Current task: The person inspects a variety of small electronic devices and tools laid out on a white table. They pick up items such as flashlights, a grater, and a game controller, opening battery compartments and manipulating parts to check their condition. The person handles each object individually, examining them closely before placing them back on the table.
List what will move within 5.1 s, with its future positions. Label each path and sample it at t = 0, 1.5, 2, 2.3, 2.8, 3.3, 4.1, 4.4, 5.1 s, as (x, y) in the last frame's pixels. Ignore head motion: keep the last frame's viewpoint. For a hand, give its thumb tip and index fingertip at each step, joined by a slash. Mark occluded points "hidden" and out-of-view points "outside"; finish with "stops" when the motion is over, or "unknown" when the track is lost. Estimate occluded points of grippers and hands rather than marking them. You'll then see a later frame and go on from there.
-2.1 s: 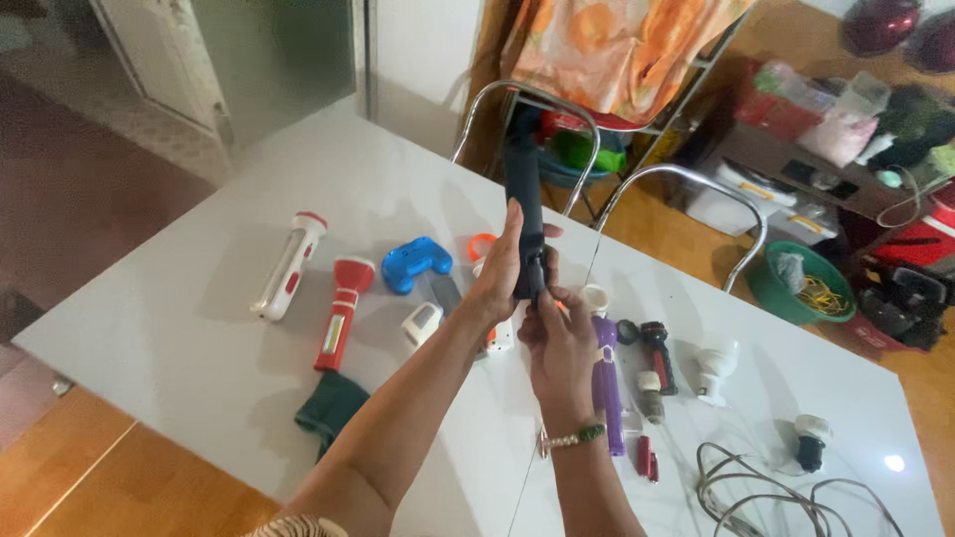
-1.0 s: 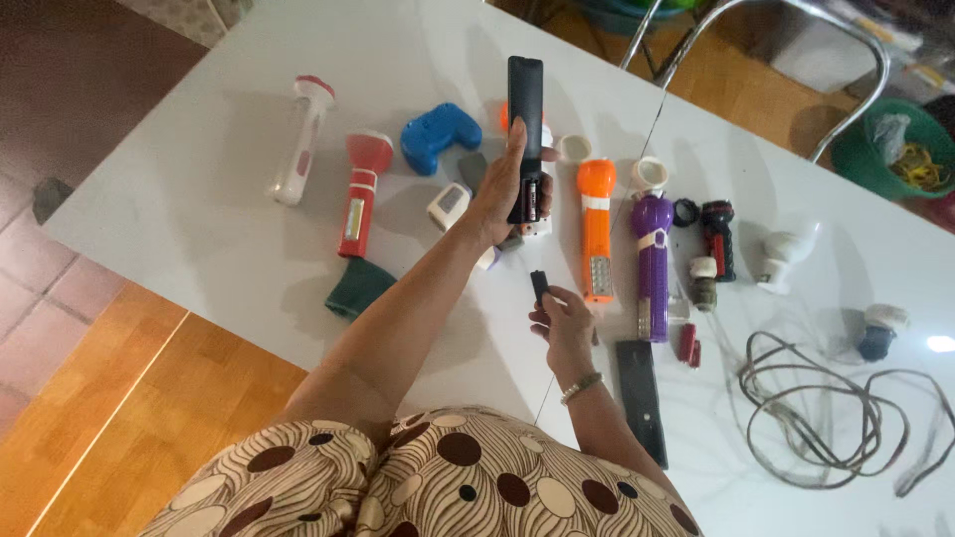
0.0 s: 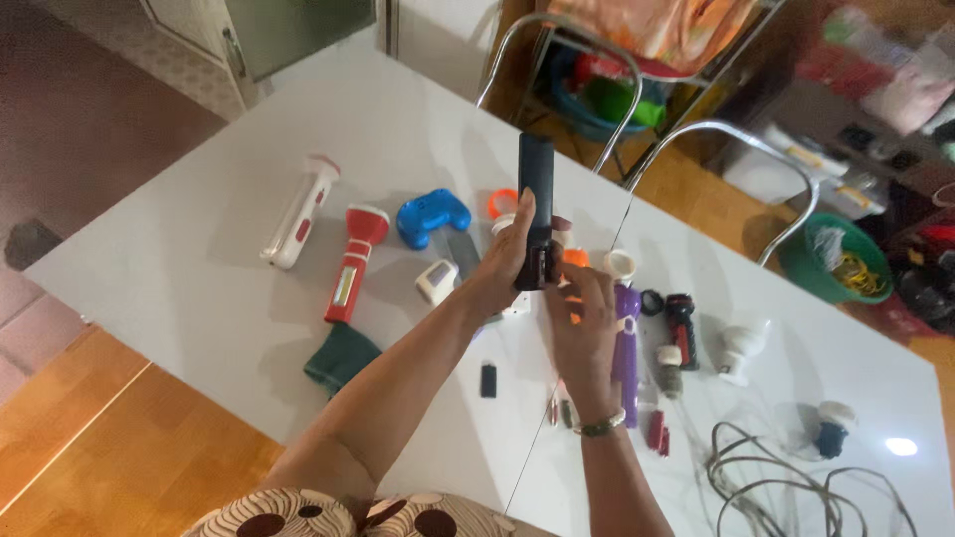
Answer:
black remote control: (536, 212) (555, 175) (559, 173) (560, 175) (552, 172) (568, 178) (539, 192) (528, 195) (542, 213)
small red and silver battery: (540, 267) (551, 234) (551, 234) (550, 234) (549, 234) hidden hidden (530, 242) (524, 258)
left hand: (522, 194)/(564, 229) (542, 147)/(577, 196) (539, 149)/(583, 197) (543, 149)/(584, 198) (537, 148)/(577, 196) (556, 161)/(592, 207) (542, 175)/(558, 220) (521, 163)/(551, 214) (535, 182)/(555, 235)
right hand: (552, 294)/(563, 270) (544, 263)/(564, 228) (533, 266)/(560, 216) (533, 265)/(554, 219) (544, 261)/(563, 224) (560, 242)/(557, 252) (539, 255)/(536, 256) (545, 266)/(549, 243) (533, 279)/(533, 262)

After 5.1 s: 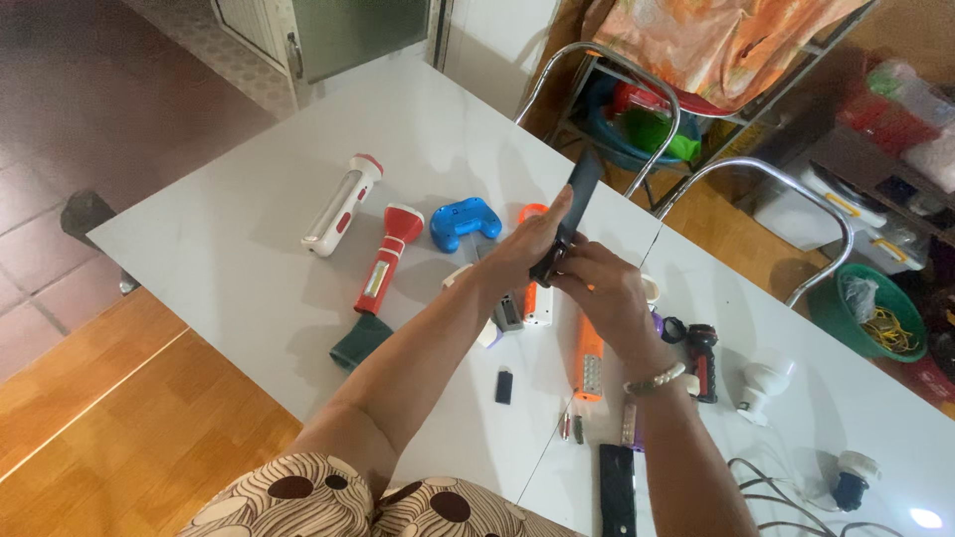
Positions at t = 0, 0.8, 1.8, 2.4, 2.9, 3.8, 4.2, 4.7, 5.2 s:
black remote control: (569, 219) (559, 269) (529, 268) (544, 273) (552, 276) (555, 278) (548, 275) (530, 275) (488, 342)
small red and silver battery: (547, 261) (537, 277) hidden hidden hidden hidden hidden (568, 225) (541, 322)
left hand: (565, 188)/(579, 242) (574, 193)/(564, 279) (540, 184)/(565, 198) (558, 187)/(587, 203) (577, 190)/(600, 208) (583, 192)/(600, 228) (575, 187)/(595, 221) (539, 189)/(569, 213) (510, 277)/(513, 294)
right hand: (554, 281)/(556, 265) (578, 295)/(583, 219) (540, 261)/(555, 253) (565, 230)/(571, 209) (575, 229)/(581, 208) (579, 223)/(599, 218) (580, 222)/(595, 219) (572, 224)/(579, 220) (547, 300)/(548, 293)

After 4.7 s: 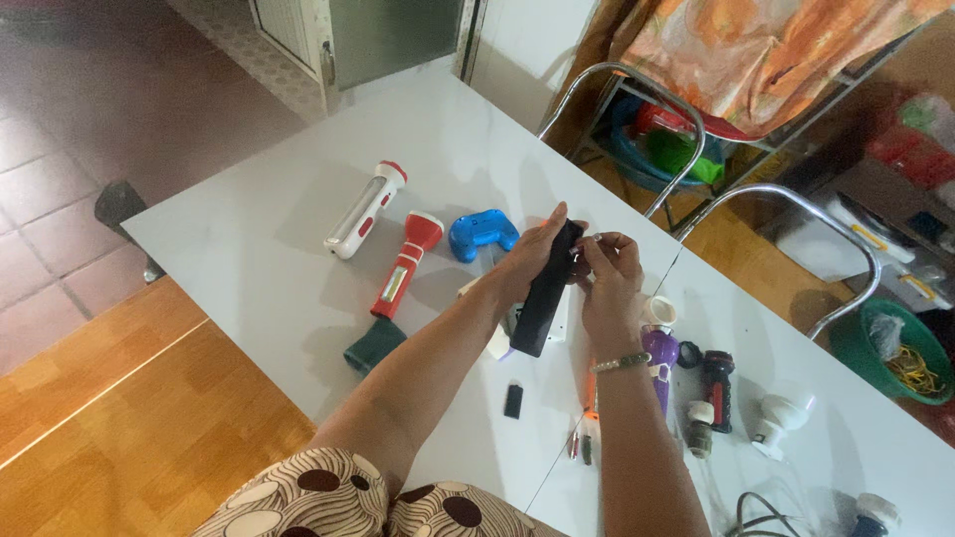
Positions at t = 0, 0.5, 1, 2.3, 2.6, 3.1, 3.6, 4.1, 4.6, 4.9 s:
black remote control: (546, 288) (500, 353) (478, 412) (468, 425) stops
small red and silver battery: (586, 242) (554, 337) hidden hidden hidden (528, 414) stops
blue game controller: (483, 231) (483, 231) (483, 231) (483, 231) (483, 231) (484, 213) (486, 198) (487, 178) (555, 188) (608, 200)
blue battery cover: hidden hidden hidden hidden hidden (489, 230) (492, 227) (491, 208) (559, 213) (604, 219)
left hand: (560, 206)/(588, 231) (526, 290)/(528, 307) (506, 363)/(500, 376) (492, 356)/(483, 357) (485, 313)/(479, 315) (479, 254)/(460, 229) (486, 247)/(455, 219) (484, 225)/(456, 198) (544, 225)/(518, 183) (543, 183)/(582, 188)
right hand: (590, 241)/(597, 238) (562, 315)/(563, 309) (533, 395)/(535, 389) (532, 382)/(545, 377) (522, 351)/(531, 346) (499, 265)/(494, 264) (492, 256)/(491, 254) (514, 245)/(509, 247) (598, 231)/(585, 224) (644, 248)/(627, 236)

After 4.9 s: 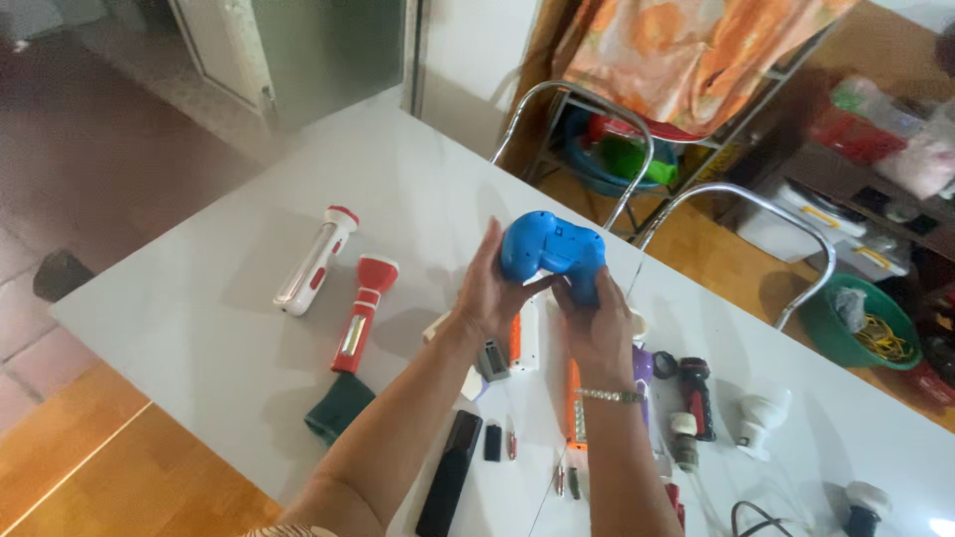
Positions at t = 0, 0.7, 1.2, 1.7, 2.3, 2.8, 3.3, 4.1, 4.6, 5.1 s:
blue game controller: (554, 249) (588, 282) (586, 282) (572, 282) (557, 280) (551, 283) (549, 294) (549, 297) (553, 298) (562, 298)
blue battery cover: (561, 248) (593, 279) (589, 281) (582, 278) (569, 275) (565, 276) (564, 286) (566, 284) (591, 271) (613, 282)
left hand: (493, 221)/(535, 218) (557, 254)/(574, 233) (554, 252)/(573, 236) (549, 250)/(566, 237) (530, 245)/(552, 246) (543, 262)/(552, 253) (541, 267)/(547, 261) stops
right hand: (605, 273)/(587, 260) (565, 301)/(609, 262) (572, 296)/(595, 263) (568, 289)/(590, 262) (562, 293)/(565, 254) (560, 297)/(563, 257) (555, 307)/(560, 264) (556, 305)/(564, 269) (583, 281)/(589, 256) (629, 274)/(610, 266)

